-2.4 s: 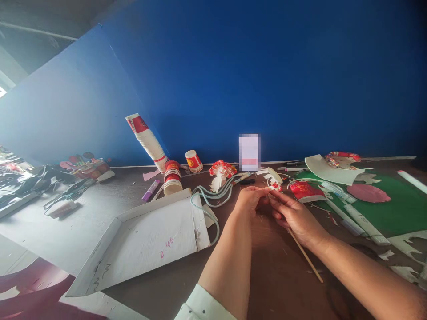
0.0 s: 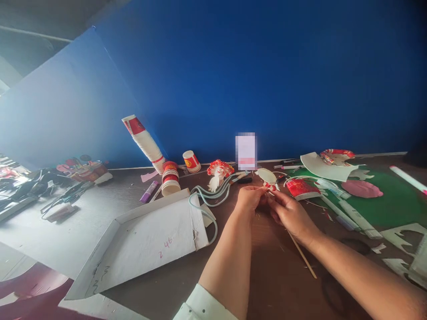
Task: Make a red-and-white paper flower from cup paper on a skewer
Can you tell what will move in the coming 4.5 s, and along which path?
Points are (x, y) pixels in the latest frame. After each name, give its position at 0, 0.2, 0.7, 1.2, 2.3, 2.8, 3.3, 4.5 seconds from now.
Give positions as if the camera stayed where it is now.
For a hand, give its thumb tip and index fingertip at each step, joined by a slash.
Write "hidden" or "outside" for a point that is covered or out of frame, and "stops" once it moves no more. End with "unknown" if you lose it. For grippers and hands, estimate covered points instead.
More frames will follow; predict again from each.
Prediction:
right hand: (265, 197)/(261, 189) (265, 198)/(261, 190) (266, 196)/(261, 192) (268, 194)/(263, 189) (268, 197)/(261, 194) (268, 199)/(264, 201) (266, 198)/(263, 200) (265, 196)/(261, 189)

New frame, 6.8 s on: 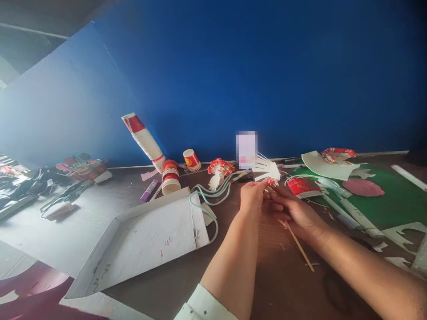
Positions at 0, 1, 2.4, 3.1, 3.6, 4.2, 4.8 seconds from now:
left hand: (271, 177)/(265, 186) (268, 182)/(267, 186) (272, 183)/(270, 187) (272, 180)/(266, 186) (270, 178)/(264, 184) (268, 181)/(262, 185) (253, 175)/(258, 187)
right hand: (270, 195)/(268, 187) (272, 195)/(272, 187) (269, 193)/(266, 187) (269, 194)/(268, 194) (267, 194)/(266, 195) (266, 196)/(264, 194) (275, 194)/(273, 184)

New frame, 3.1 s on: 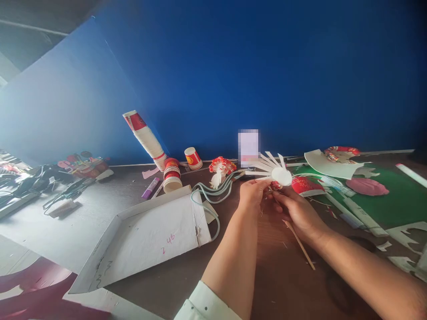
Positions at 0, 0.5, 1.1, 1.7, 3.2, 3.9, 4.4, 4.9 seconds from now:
red-and-white fringed paper cup flower: (277, 173) (275, 173) (273, 173) (269, 172) (282, 176) (295, 179) stops
left hand: (274, 178)/(269, 184) (273, 177)/(266, 182) (270, 179)/(264, 183) (255, 174)/(259, 186) (262, 183)/(263, 187) (264, 187)/(268, 184) (267, 185)/(269, 184) (269, 184)/(268, 185)
right hand: (271, 192)/(270, 192) (270, 193)/(268, 193) (268, 194)/(266, 193) (277, 193)/(276, 183) (269, 199)/(267, 194) (273, 193)/(271, 184) (271, 192)/(267, 183) (270, 193)/(265, 184)

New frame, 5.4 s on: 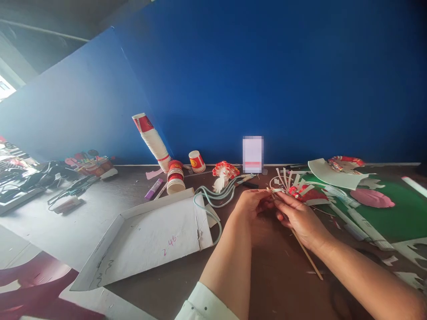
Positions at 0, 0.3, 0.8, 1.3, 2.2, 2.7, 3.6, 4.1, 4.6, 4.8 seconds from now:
left hand: (272, 189)/(273, 192) (273, 190)/(273, 193) (272, 189)/(271, 191) (271, 190)/(271, 191) (269, 195)/(273, 195) (270, 196)/(270, 197) (270, 192)/(268, 194) (272, 188)/(268, 193) (269, 184)/(266, 191) (265, 185)/(265, 191)

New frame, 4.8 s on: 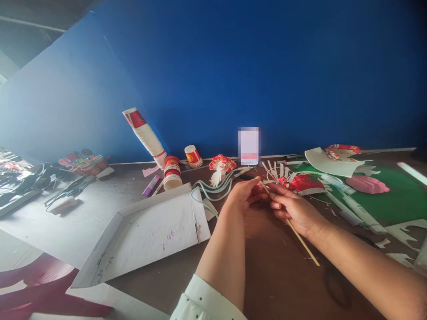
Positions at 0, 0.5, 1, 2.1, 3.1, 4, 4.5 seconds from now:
wooden skewer: (290, 223) (291, 224) (293, 226) (294, 226) (295, 228) (288, 217) (274, 186)
red-and-white fringed paper cup flower: (280, 176) (280, 176) (281, 176) (281, 177) (281, 175) (283, 177) (276, 161)
left hand: (261, 177)/(262, 183) (262, 184)/(264, 184) (265, 186)/(266, 185) (268, 184)/(266, 184) (270, 184)/(270, 186) (273, 180)/(266, 185) (267, 163)/(260, 170)
right hand: (268, 194)/(264, 184) (268, 195)/(263, 183) (269, 196)/(262, 184) (270, 196)/(262, 186) (270, 197)/(265, 183) (271, 195)/(268, 183) (264, 175)/(264, 164)

